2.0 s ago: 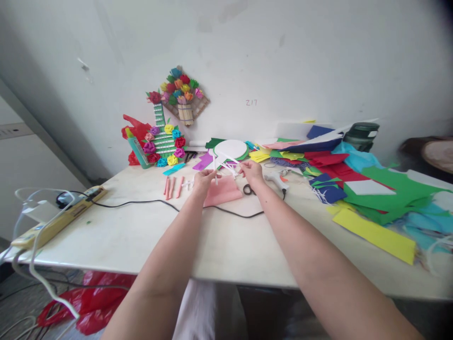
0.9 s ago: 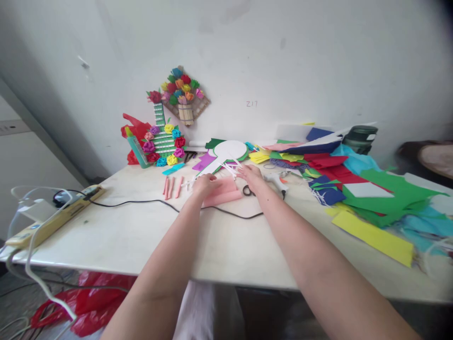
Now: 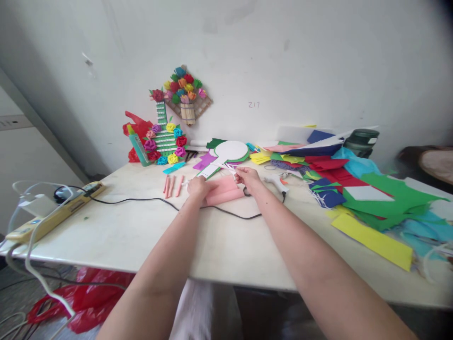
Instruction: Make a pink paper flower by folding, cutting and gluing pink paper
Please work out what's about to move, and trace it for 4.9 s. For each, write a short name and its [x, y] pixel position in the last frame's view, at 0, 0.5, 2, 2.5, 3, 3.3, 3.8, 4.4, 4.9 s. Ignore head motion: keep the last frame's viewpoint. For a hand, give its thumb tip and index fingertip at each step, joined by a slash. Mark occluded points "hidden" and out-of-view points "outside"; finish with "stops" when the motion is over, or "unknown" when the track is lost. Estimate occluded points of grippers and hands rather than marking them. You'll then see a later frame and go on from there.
left hand: [216, 186]/[207, 182] [210, 184]/[210, 182] [215, 176]/[212, 176] [217, 176]/[217, 177] [219, 178]/[217, 180] [219, 178]/[219, 178] [219, 179]/[220, 176] [218, 175]/[221, 174] [217, 173]/[219, 173]
right hand: [235, 170]/[236, 171] [233, 172]/[234, 174] [238, 168]/[238, 170] [238, 167]/[239, 169] [238, 169]/[239, 169] [237, 170]/[238, 169] [238, 170]/[239, 169] [237, 171]/[237, 166] [242, 161]/[238, 168]

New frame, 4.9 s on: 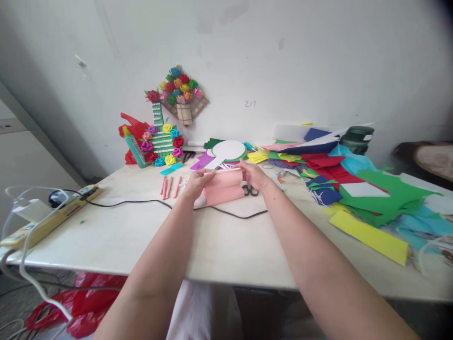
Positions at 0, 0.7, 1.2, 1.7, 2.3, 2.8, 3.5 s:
right hand: [239, 161]/[235, 168] [239, 173]/[236, 170] [241, 172]/[236, 170] [240, 171]/[234, 171] [235, 168]/[237, 173] [234, 169]/[236, 172] [232, 171]/[231, 169]

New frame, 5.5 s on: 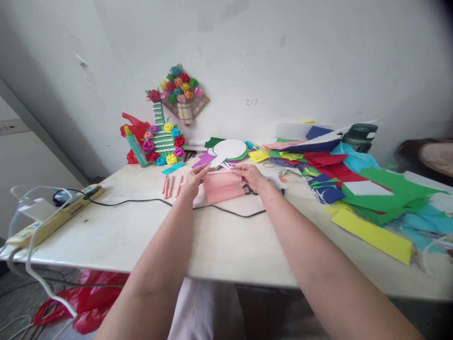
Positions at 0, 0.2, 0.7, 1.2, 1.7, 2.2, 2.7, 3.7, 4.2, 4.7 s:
left hand: [210, 168]/[212, 166] [218, 176]/[219, 172] [217, 175]/[215, 178] [217, 175]/[212, 177] [218, 176]/[216, 175] [219, 177]/[218, 172] [212, 171]/[215, 173] [221, 176]/[220, 175] stops

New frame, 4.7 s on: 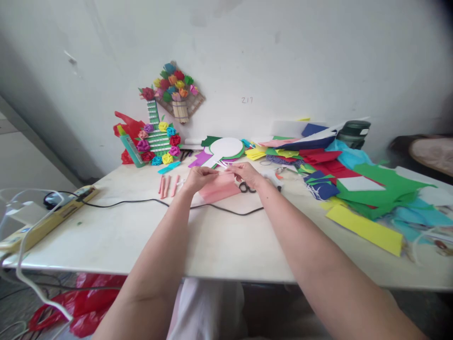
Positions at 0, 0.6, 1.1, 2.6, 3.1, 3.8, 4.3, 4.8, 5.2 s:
right hand: [228, 168]/[225, 172] [227, 169]/[232, 174] [224, 175]/[234, 178] [225, 179]/[225, 180] [226, 177]/[227, 178] [227, 175]/[227, 175] [226, 178]/[230, 181] [226, 180]/[235, 182] [227, 177]/[227, 178]

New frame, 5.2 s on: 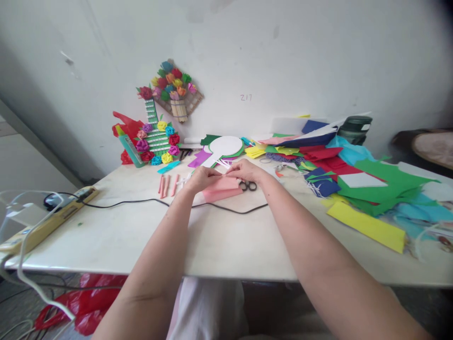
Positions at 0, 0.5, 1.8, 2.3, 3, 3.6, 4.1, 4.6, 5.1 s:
left hand: [220, 177]/[222, 177] [223, 174]/[222, 173] [222, 175]/[219, 178] [223, 176]/[219, 179] [219, 176]/[215, 175] [213, 170]/[213, 166] stops
right hand: [227, 176]/[226, 176] [230, 170]/[228, 169] [229, 175]/[228, 174] [228, 175]/[224, 173] [226, 172]/[228, 175] [226, 168]/[225, 168] [229, 164]/[227, 161] stops

